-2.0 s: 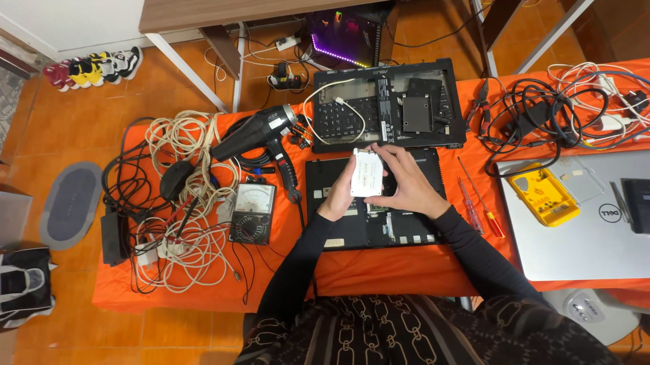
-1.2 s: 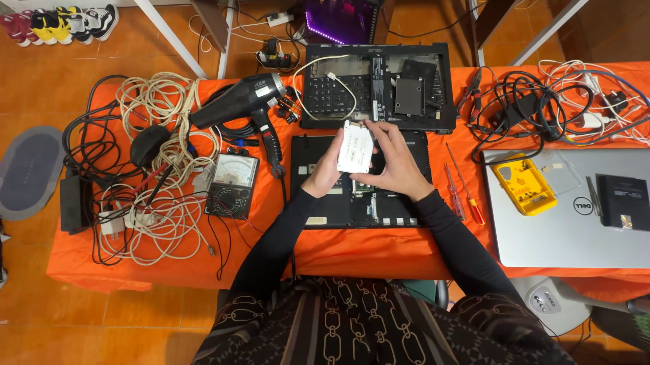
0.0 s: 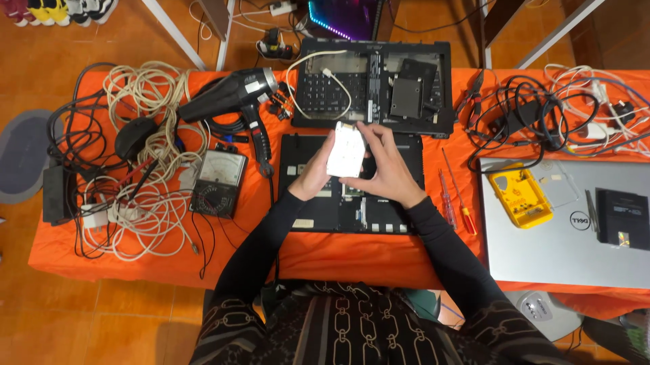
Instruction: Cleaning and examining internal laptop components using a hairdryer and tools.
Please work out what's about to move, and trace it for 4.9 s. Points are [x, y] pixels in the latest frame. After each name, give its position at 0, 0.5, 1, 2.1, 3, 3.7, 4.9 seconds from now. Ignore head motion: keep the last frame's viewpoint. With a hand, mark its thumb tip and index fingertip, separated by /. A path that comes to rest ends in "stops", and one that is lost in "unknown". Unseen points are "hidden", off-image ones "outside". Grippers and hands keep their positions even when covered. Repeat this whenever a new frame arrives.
left hand: [328, 131]/[359, 132] [330, 130]/[360, 131] [331, 130]/[360, 131] [331, 133]/[357, 130] [330, 134]/[355, 126] [346, 144]/[356, 123] [352, 151]/[358, 128]

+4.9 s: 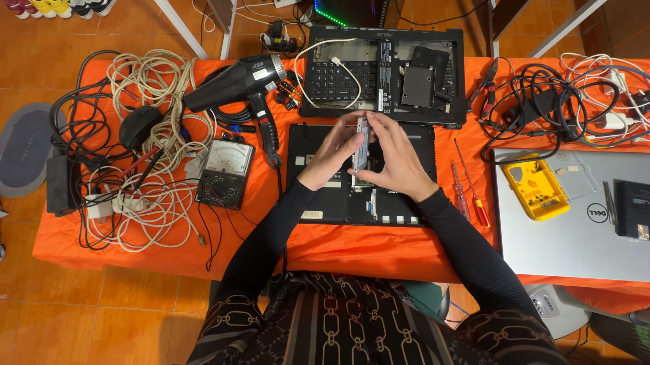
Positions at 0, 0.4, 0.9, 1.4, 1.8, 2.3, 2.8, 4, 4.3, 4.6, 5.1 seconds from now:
white and silver 2.5-inch SSD: [361, 143] [360, 144] [361, 144] [360, 143] [360, 144] [360, 142] [361, 142] [359, 143] [359, 140] [354, 129] [354, 129]
left hand: [359, 137]/[365, 114] [359, 136]/[365, 114] [359, 137]/[366, 114] [359, 138]/[365, 115] [359, 138]/[364, 113] [355, 134]/[366, 115] [355, 134]/[366, 113] [354, 134]/[366, 111] [355, 137]/[361, 110] [347, 133]/[346, 99] [348, 134]/[346, 98]
right hand: [351, 176]/[368, 115] [351, 176]/[368, 114] [350, 176]/[367, 115] [350, 176]/[367, 115] [350, 175]/[369, 114] [354, 171]/[372, 114] [354, 171]/[370, 116] [353, 174]/[367, 117] [356, 169]/[367, 117] [365, 153]/[372, 117] [368, 151]/[372, 119]

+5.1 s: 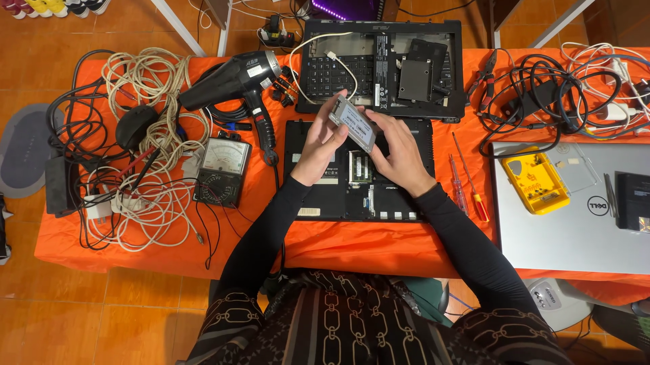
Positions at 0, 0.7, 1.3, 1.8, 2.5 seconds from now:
white and silver 2.5-inch SSD: [352, 124] [352, 120] [352, 118] [326, 106] [449, 59]
left hand: [346, 128]/[344, 92] [328, 115]/[346, 106] [341, 120]/[335, 92] [332, 115]/[299, 81] [455, 78]/[459, 34]
right hand: [368, 145]/[371, 113] [362, 147]/[370, 114] [365, 139]/[370, 129] [368, 135]/[371, 126] [372, 142]/[377, 141]

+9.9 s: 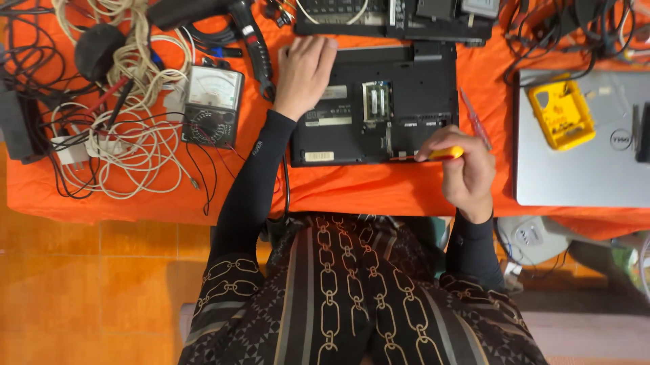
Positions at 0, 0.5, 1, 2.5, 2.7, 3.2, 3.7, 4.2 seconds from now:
right hand: [450, 157]/[445, 143] [425, 145]/[441, 140] [426, 154]/[430, 147] [403, 166]/[418, 159] [411, 167]/[418, 159] [413, 167]/[416, 159] [411, 166]/[418, 159] [398, 169]/[416, 164]

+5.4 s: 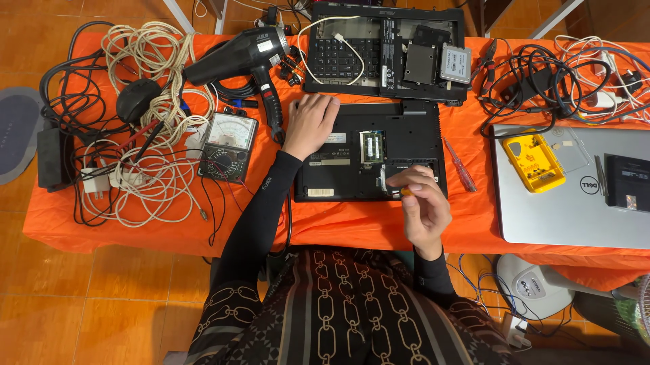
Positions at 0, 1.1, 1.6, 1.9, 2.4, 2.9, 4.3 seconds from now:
screwdriver with red and yellow handle: [404, 192] [405, 193] [405, 193] [405, 192] [406, 199] [409, 208] [408, 203]
left hand: [336, 103]/[333, 104] [335, 104]/[332, 103] [336, 104]/[332, 104] [335, 104]/[332, 103] [335, 114]/[336, 109] [359, 182]/[352, 161] [355, 184]/[344, 157]
right hand: [404, 195]/[410, 186] [395, 203]/[405, 193] [406, 197]/[411, 189] [407, 200]/[407, 190] [406, 200]/[407, 194] [398, 216]/[405, 204] [410, 203]/[411, 195]

